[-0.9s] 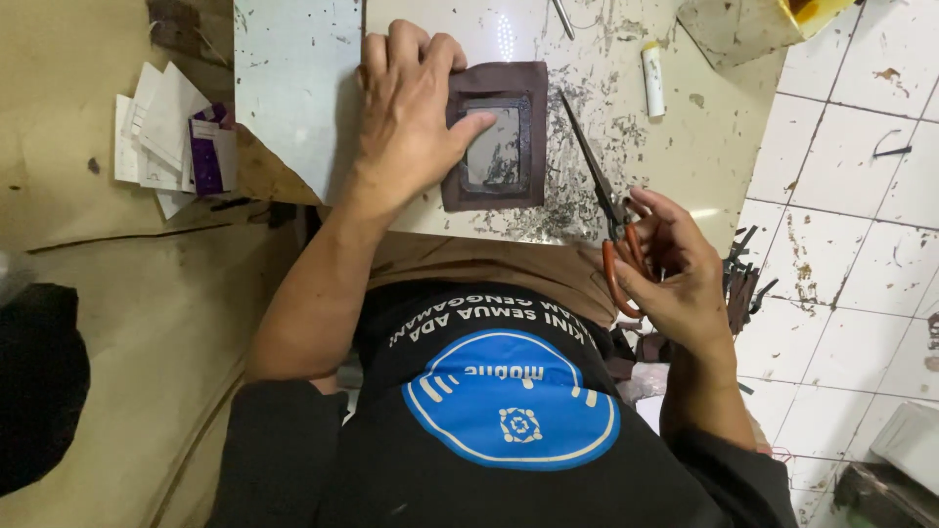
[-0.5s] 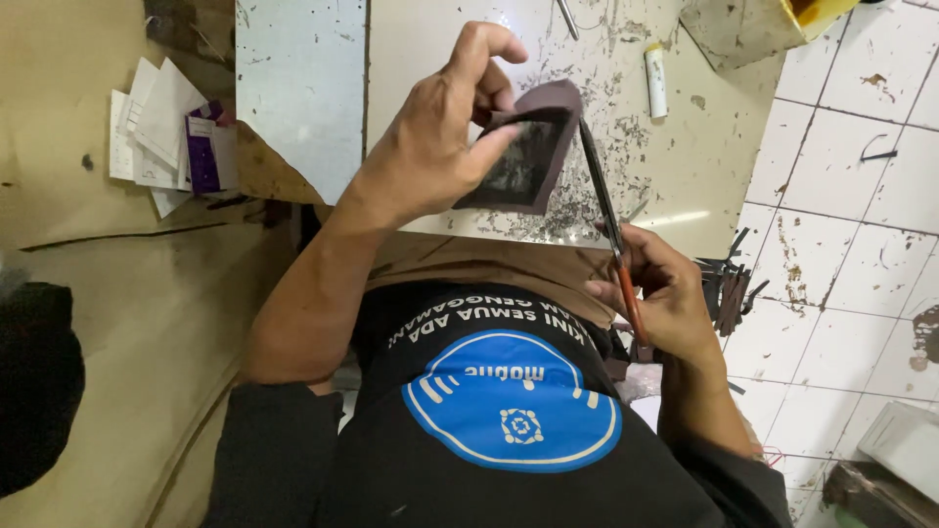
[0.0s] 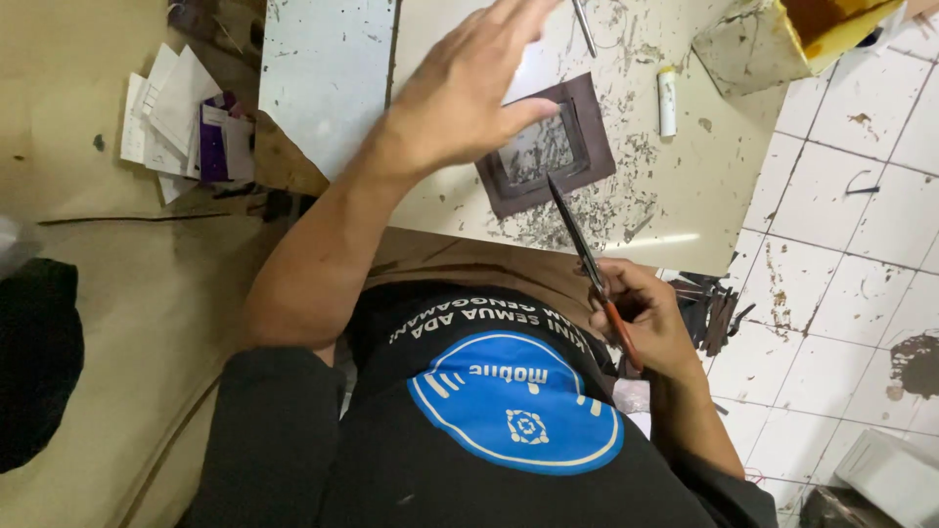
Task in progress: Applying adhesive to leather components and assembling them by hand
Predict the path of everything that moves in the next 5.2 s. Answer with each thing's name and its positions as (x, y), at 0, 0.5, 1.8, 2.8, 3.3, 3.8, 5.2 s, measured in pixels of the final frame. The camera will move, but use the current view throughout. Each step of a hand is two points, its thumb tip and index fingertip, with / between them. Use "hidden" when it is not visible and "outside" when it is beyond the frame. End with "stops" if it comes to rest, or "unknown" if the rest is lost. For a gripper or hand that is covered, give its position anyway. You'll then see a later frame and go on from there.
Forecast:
brown leather frame with clear window: (543, 145) (535, 141) (558, 132) (566, 133) (563, 136) (563, 144) (549, 143)
orange-handled scissors: (596, 279) (568, 278) (557, 270) (553, 258) (546, 254) (546, 245) (629, 243)
left hand: (548, 117)/outside (483, 183)/(438, 110) (502, 160)/(495, 135) (490, 143)/(488, 125) (488, 145)/(488, 128) (489, 151)/(489, 133) (487, 142)/(479, 119)
right hand: (587, 319)/(585, 273) (583, 313)/(542, 290) (588, 306)/(522, 279) (574, 283)/(514, 264) (562, 278)/(510, 260) (562, 270)/(505, 253) (602, 282)/(618, 229)

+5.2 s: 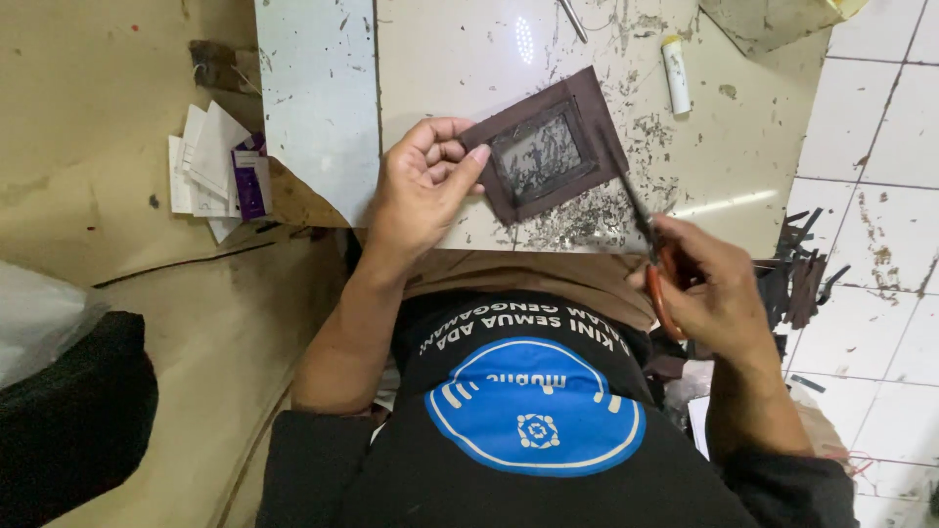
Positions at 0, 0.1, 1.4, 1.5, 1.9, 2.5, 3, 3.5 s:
brown leather frame with clear window: (543, 147) (545, 146) (487, 161) (488, 159) (482, 160) (477, 160) (420, 150) (424, 161)
orange-handled scissors: (650, 238) (669, 213) (640, 137) stops
left hand: (484, 152)/(476, 128) (490, 151)/(478, 132) (485, 258)/(461, 217) (492, 248)/(462, 214) (514, 253)/(520, 236) (531, 279)/(514, 244) (474, 255)/(439, 223) (423, 218)/(389, 185)
right hand: (630, 278)/(642, 220) (652, 252)/(673, 193) (527, 191)/(559, 106) (560, 174)/(572, 111) (507, 198)/(545, 82) (492, 131)/outside (412, 165)/(414, 27) (408, 150)/(398, 9)

